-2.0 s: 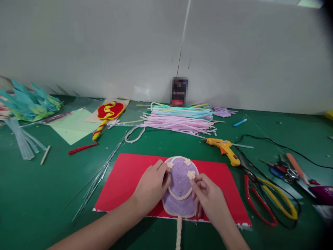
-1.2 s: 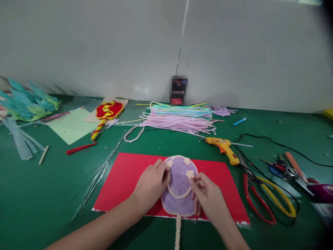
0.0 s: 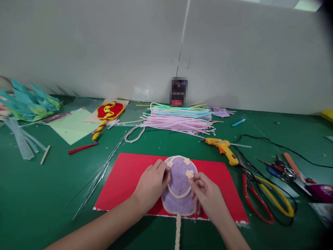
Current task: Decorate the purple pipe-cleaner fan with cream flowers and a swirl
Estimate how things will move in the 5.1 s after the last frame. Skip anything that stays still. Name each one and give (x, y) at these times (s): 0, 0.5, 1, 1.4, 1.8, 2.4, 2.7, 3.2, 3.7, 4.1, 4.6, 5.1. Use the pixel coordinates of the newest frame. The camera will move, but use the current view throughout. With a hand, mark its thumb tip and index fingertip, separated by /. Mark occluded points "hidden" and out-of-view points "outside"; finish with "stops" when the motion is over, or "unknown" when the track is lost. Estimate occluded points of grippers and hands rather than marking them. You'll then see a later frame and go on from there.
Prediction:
cream pipe-cleaner swirl with flower tip: (179, 197) (179, 196) (180, 195) (180, 188) (182, 186) (182, 180) stops
left hand: (167, 173)/(167, 175) (168, 171)/(168, 175) (167, 171)/(168, 174) (167, 172)/(171, 171) (178, 168)/(179, 172) (175, 169)/(176, 172) (174, 181)/(175, 184) (173, 186)/(173, 192) (175, 191)/(173, 197) (170, 193)/(171, 195) (167, 201)/(181, 201) (178, 202)/(182, 200)
right hand: (188, 179)/(192, 185) (188, 180)/(193, 186) (192, 177)/(195, 183) (190, 170)/(188, 171) (187, 170)/(183, 169) (191, 178)/(191, 176) (190, 177)/(189, 177) (190, 179)/(189, 178) (191, 177)/(187, 177) stops

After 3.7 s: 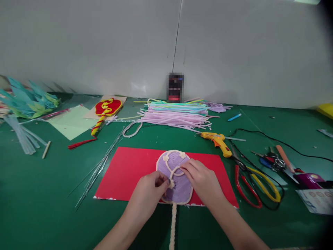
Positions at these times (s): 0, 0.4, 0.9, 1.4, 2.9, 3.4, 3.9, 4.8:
left hand: (169, 180)/(169, 186) (165, 182)/(167, 184) (162, 190)/(175, 189) (173, 190)/(176, 189) (161, 203)/(176, 190) (160, 185)/(168, 182) (167, 186)/(170, 185) (173, 186)/(175, 184)
right hand: (185, 168)/(181, 169) (185, 168)/(180, 169) (184, 168)/(180, 170) (184, 169)/(180, 169) (182, 194)/(174, 176) (182, 191)/(172, 176) (183, 189)/(172, 176) (186, 186)/(181, 171)

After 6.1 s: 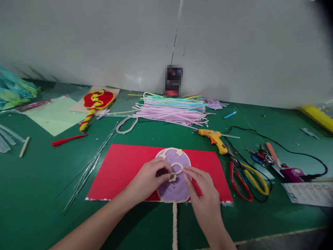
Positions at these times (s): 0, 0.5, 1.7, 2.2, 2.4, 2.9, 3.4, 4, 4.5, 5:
left hand: (172, 174)/(172, 175) (171, 173)/(171, 173) (169, 173)/(170, 175) (170, 173)/(171, 174) (171, 173)/(171, 174) (170, 174)/(172, 175) (169, 174)/(171, 177) (168, 174)/(170, 176) (166, 175)/(172, 173) (160, 178)/(172, 173)
right hand: (188, 180)/(183, 173) (176, 177)/(174, 180) (176, 181)/(173, 181) (176, 181)/(173, 181) (176, 181)/(173, 180) (176, 181)/(173, 181) (175, 183)/(172, 182) (188, 182)/(187, 181) (179, 192)/(170, 180) (180, 192)/(171, 181)

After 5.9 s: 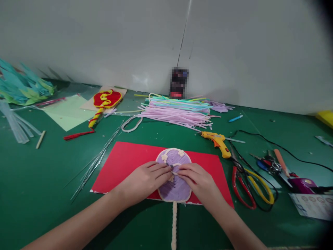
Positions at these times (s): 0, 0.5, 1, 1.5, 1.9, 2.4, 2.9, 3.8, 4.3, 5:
left hand: (163, 181)/(173, 177) (166, 188)/(172, 181) (166, 191)/(174, 183) (168, 186)/(174, 179) (170, 188)/(176, 180) (167, 187)/(172, 179) (165, 190)/(171, 182) (162, 196)/(172, 182) (160, 194)/(170, 180) (158, 192)/(171, 186)
right hand: (183, 174)/(177, 175) (185, 176)/(178, 175) (185, 175)/(179, 174) (185, 173)/(182, 168) (186, 170)/(182, 168) (182, 171)/(182, 165) (185, 170)/(178, 165) (188, 186)/(181, 173) (184, 194)/(172, 181) (184, 192)/(179, 174)

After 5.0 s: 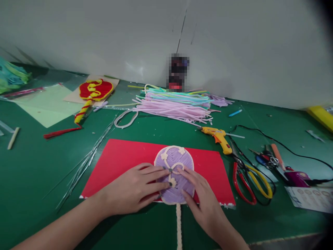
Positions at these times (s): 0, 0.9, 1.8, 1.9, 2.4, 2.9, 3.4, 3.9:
left hand: (158, 194)/(172, 187) (162, 190)/(172, 183) (171, 195)/(176, 184) (170, 196)/(176, 185) (164, 195)/(175, 185) (165, 196)/(176, 185) (164, 193)/(176, 182) (170, 181)/(172, 174)
right hand: (186, 193)/(180, 174) (186, 190)/(179, 174) (188, 188)/(181, 173) (188, 188)/(181, 173) (192, 185)/(181, 174) (195, 192)/(179, 182) (195, 197)/(176, 185) (196, 195)/(178, 187)

